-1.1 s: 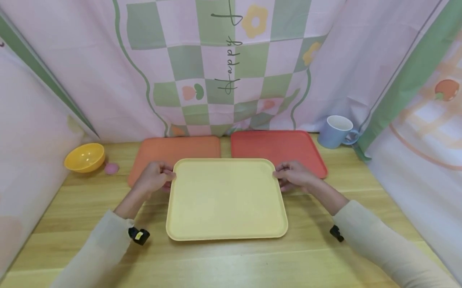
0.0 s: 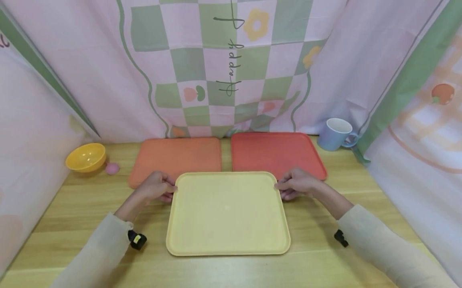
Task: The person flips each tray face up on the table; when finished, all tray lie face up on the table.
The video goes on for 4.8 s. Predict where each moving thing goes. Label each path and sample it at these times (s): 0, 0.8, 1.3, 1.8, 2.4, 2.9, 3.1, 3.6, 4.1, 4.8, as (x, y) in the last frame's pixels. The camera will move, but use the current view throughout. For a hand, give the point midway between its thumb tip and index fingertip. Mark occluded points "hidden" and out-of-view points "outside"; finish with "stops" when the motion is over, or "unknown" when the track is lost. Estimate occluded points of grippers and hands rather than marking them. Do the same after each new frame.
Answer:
yellow tray: (228, 212) (231, 223) stops
left hand: (187, 188) (188, 199) (190, 197) (191, 197) (190, 195) (183, 184) (179, 179) (171, 171) (161, 165) (154, 158)
right hand: (284, 188) (287, 196) (289, 196) (289, 196) (291, 189) (280, 176) (273, 170) (255, 161) (240, 154) (230, 147)

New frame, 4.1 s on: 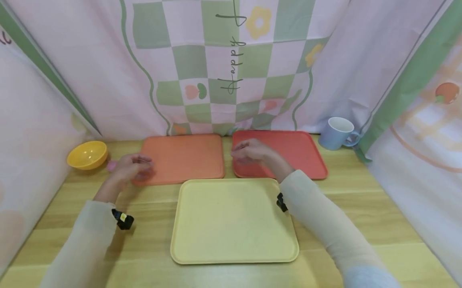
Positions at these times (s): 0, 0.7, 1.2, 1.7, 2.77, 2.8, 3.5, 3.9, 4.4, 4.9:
orange tray: (180, 158) (180, 158) (180, 158) (180, 158) (180, 157) (179, 157) (179, 154) (179, 152) stops
left hand: (162, 163) (155, 156) (148, 159) (148, 160) (148, 161) (148, 161) (149, 160) (155, 152) (179, 143) (203, 137)
right hand: (241, 152) (231, 145) (230, 144) (229, 148) (228, 145) (228, 145) (229, 139) (228, 137) (226, 136) (222, 134)

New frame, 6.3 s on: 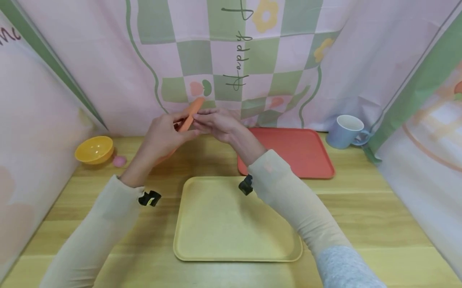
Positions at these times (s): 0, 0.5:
orange tray: (180, 130) (175, 117)
left hand: (205, 122) (192, 116)
right hand: (203, 116) (195, 105)

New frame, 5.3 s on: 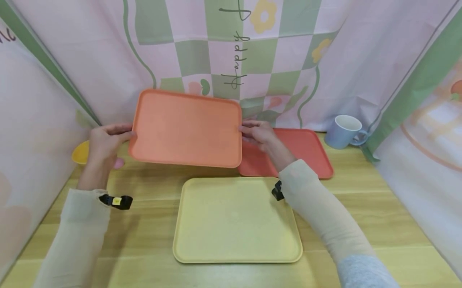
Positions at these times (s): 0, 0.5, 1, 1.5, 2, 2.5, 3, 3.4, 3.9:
orange tray: (187, 129) (187, 134) (188, 140) (187, 144) (184, 146) (183, 148) stops
left hand: (147, 128) (147, 135) (150, 141) (151, 144) (150, 145) (150, 147) (149, 148) (149, 150) (151, 153)
right hand: (249, 125) (248, 126) (247, 132) (245, 136) (242, 139) (240, 143) stops

